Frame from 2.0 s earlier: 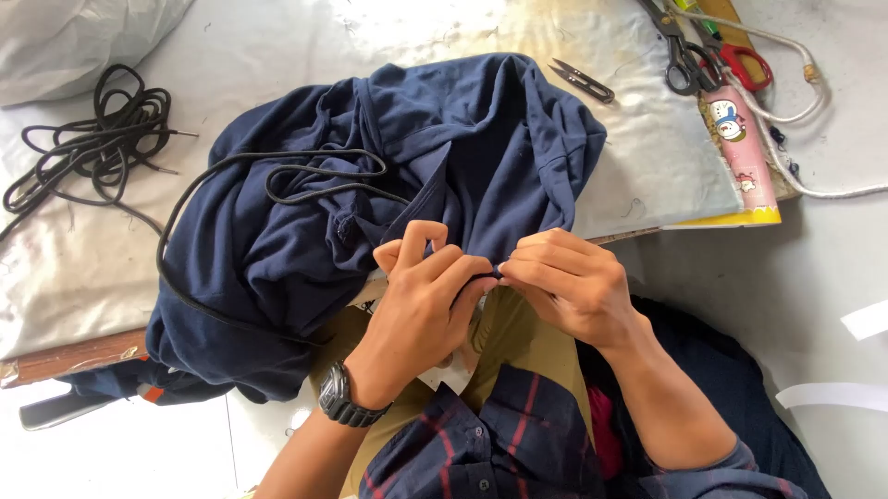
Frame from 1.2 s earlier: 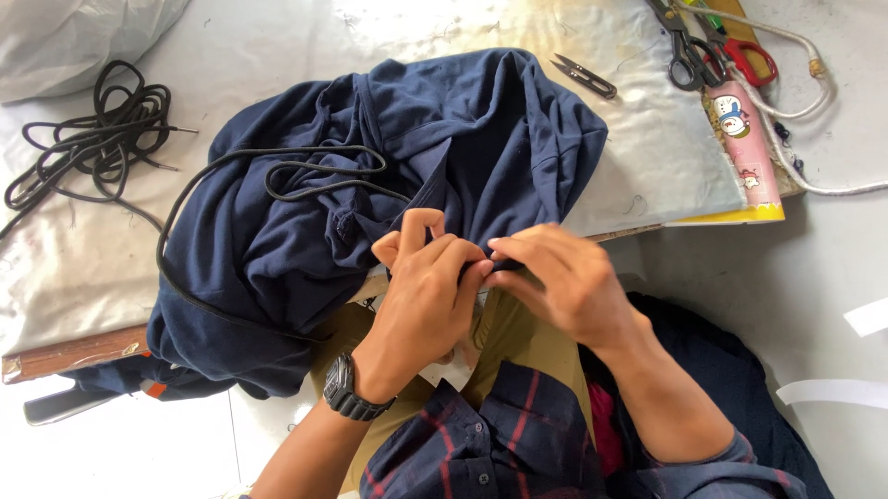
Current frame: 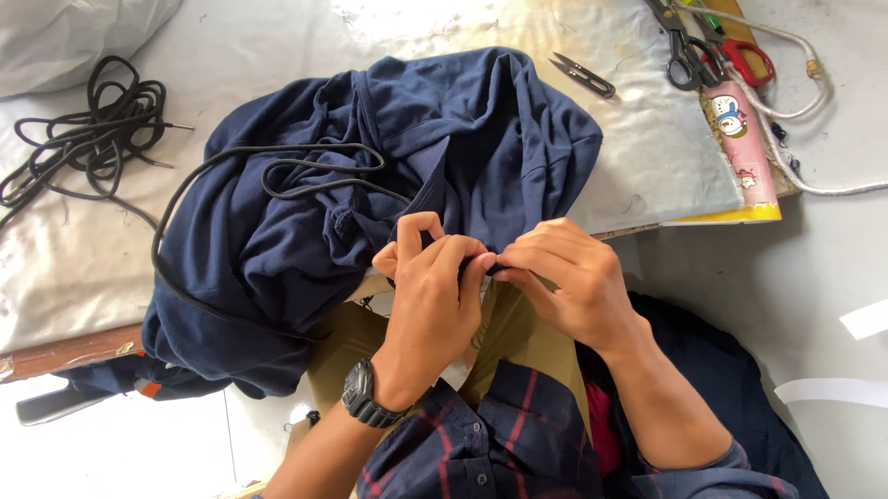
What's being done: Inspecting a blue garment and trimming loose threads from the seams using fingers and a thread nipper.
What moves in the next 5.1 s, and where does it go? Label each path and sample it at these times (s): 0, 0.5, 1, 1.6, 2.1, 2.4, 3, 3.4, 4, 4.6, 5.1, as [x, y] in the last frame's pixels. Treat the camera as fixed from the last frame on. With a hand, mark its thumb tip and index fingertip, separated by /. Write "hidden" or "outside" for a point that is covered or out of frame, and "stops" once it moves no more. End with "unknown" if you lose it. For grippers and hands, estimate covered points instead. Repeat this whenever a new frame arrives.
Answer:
left hand: [489, 250]/[482, 262] [512, 279]/[503, 225] [486, 260]/[478, 267] [495, 263]/[487, 269] [489, 259]/[481, 239] [494, 269]/[488, 255] [479, 247]/[480, 253] [475, 245]/[478, 252] [419, 259]/[409, 263] [474, 265]/[481, 257] [486, 258]/[483, 269]
right hand: [500, 264]/[500, 264] [497, 251]/[505, 269] [498, 259]/[502, 267] [477, 257]/[472, 247] [490, 252]/[484, 250] [493, 257]/[494, 260] [502, 250]/[499, 257] [484, 251]/[483, 254] [521, 255]/[525, 276] [501, 268]/[500, 258] [497, 256]/[492, 257]

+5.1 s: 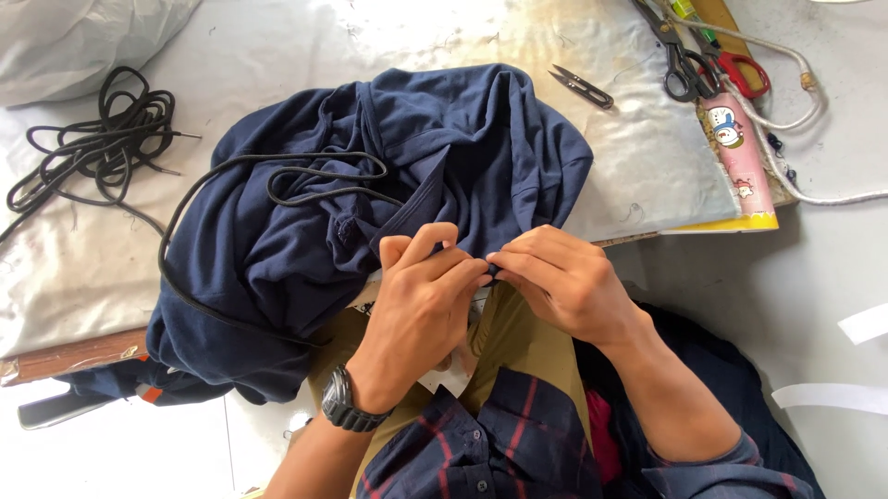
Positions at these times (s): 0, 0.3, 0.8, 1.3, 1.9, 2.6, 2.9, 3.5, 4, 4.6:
left hand: [487, 264]/[484, 276] [484, 272]/[485, 283] [491, 280]/[488, 286] [494, 272]/[484, 288] [494, 284]/[479, 282] [499, 276]/[489, 286] [500, 276]/[499, 285] [492, 273]/[487, 287] [481, 292]/[478, 299] [478, 279]/[486, 277]
right hand: [497, 262]/[493, 264] [493, 269]/[487, 248] [495, 279]/[494, 259] [499, 273]/[503, 274] [515, 265]/[511, 277] [503, 276]/[502, 279] [502, 278]/[501, 272] [501, 276]/[496, 282] [482, 281]/[480, 280] [482, 287]/[483, 288]

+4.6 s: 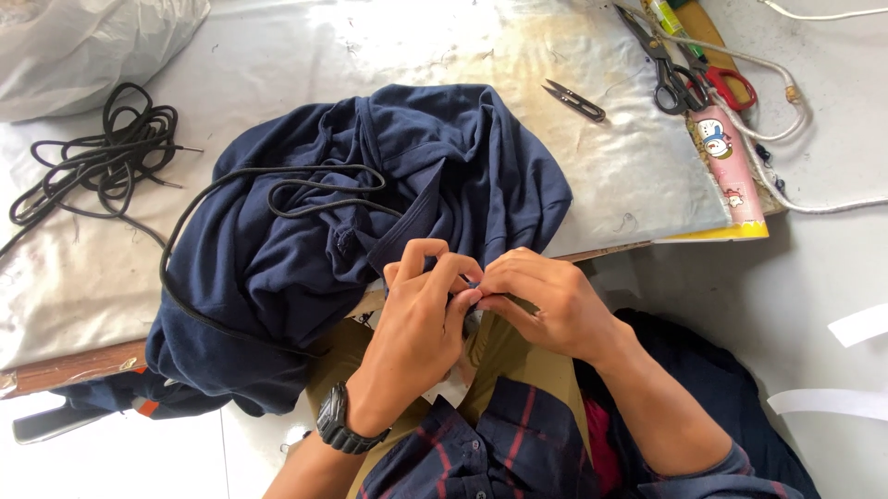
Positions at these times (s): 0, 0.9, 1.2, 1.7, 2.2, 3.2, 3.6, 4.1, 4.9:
left hand: [474, 288]/[481, 286] [454, 295]/[451, 297] [496, 300]/[483, 296] [479, 284]/[473, 291] [482, 282]/[478, 292] [486, 292]/[474, 307] [477, 292]/[468, 304] [477, 287]/[472, 299] [476, 288]/[475, 295]
right hand: [477, 296]/[479, 297] [510, 282]/[507, 291] [494, 292]/[495, 304] [499, 281]/[490, 283] [489, 284]/[486, 286] [487, 302]/[481, 297] [488, 296]/[490, 297] [481, 291]/[476, 282] [496, 293]/[494, 289]

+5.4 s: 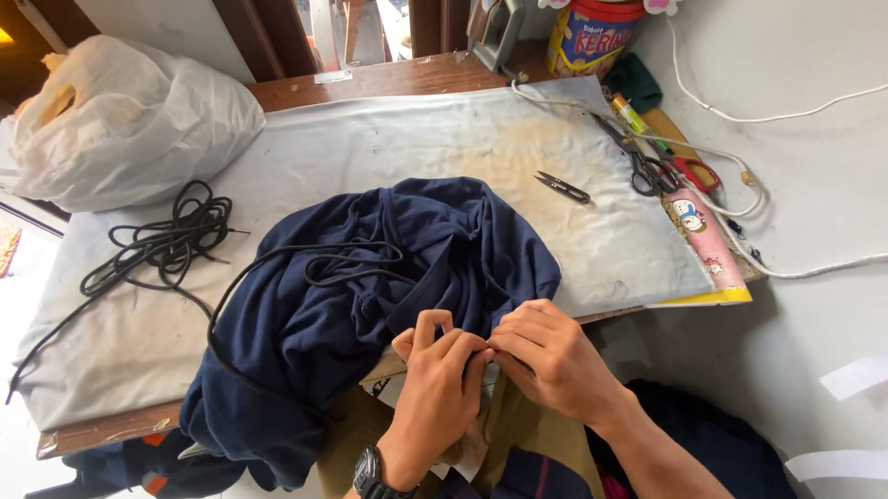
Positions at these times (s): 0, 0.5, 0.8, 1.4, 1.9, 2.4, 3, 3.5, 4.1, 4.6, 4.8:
left hand: [484, 347]/[485, 361] [494, 359]/[482, 353] [462, 358]/[453, 355] [459, 344]/[468, 337] [307, 291]/[333, 295] [506, 366]/[500, 351] [489, 347]/[485, 357] [498, 351]/[494, 363] [486, 341]/[479, 350] [487, 327]/[489, 342] [486, 334]/[487, 337]
right hand: [489, 347]/[491, 344] [495, 346]/[491, 354] [508, 332]/[508, 342] [575, 309]/[553, 310] [654, 275]/[633, 271] [511, 357]/[513, 353] [508, 356]/[505, 350] [500, 363]/[499, 332] [510, 349]/[503, 346] [496, 338]/[500, 335] [498, 334]/[498, 338]

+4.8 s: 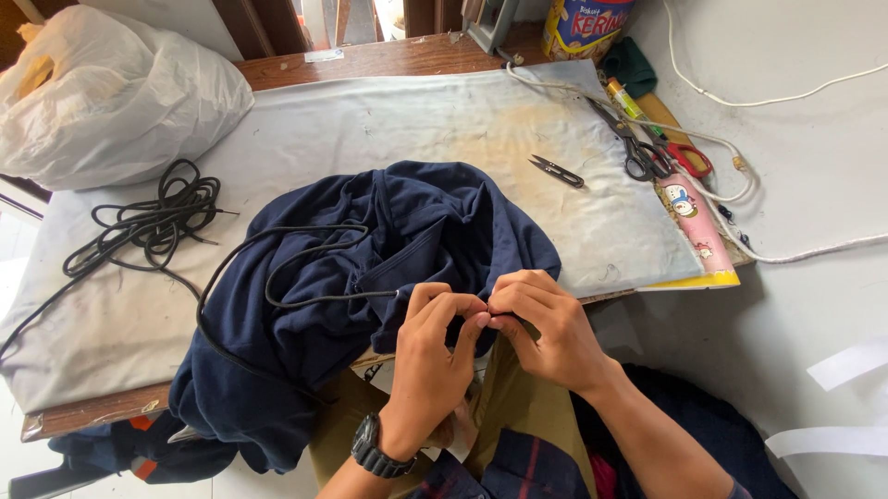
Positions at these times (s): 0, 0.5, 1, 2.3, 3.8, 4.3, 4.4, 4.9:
left hand: [480, 314]/[481, 317] [487, 337]/[480, 337] [490, 348]/[482, 348] [496, 337]/[492, 341] [448, 328]/[454, 311] [489, 322]/[482, 329] [490, 322]/[487, 328] [534, 318]/[534, 314]
right hand: [493, 313]/[492, 318] [493, 333]/[493, 338] [499, 342]/[494, 344] [498, 337]/[499, 337] [500, 299]/[499, 297] [492, 309]/[498, 310] [494, 306]/[496, 306] [536, 318]/[542, 314]

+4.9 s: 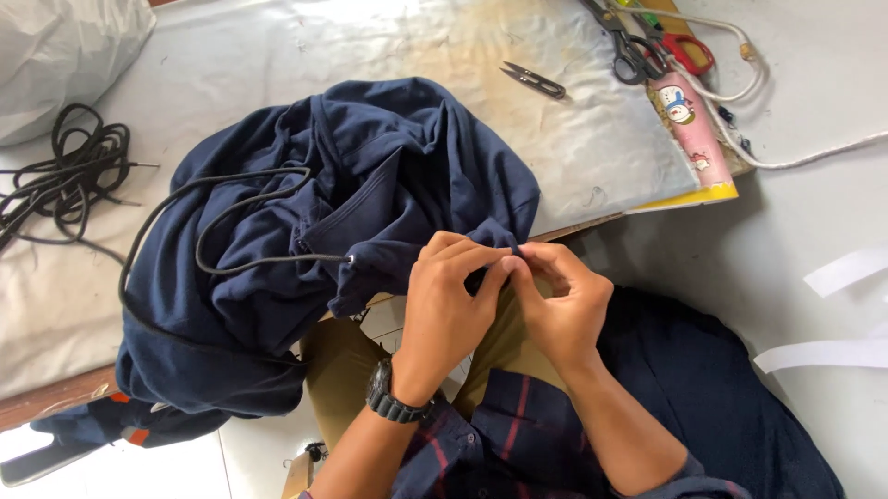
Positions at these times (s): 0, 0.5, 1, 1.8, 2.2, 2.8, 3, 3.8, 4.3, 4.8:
left hand: [509, 259]/[510, 255] [475, 260]/[489, 229] [458, 232]/[452, 210] [457, 238]/[473, 247] [452, 238]/[458, 221] [494, 260]/[494, 262] [475, 248]/[468, 243] [452, 242]/[441, 243] [457, 243]/[466, 253] [464, 256]/[462, 253]
right hand: [514, 257]/[520, 252] [480, 264]/[493, 245] [459, 236]/[456, 222] [465, 253]/[464, 232] [458, 255]/[467, 250] [468, 242]/[468, 241] [471, 246]/[473, 238] [454, 263]/[457, 246] [458, 268]/[469, 240] [460, 263]/[466, 242]

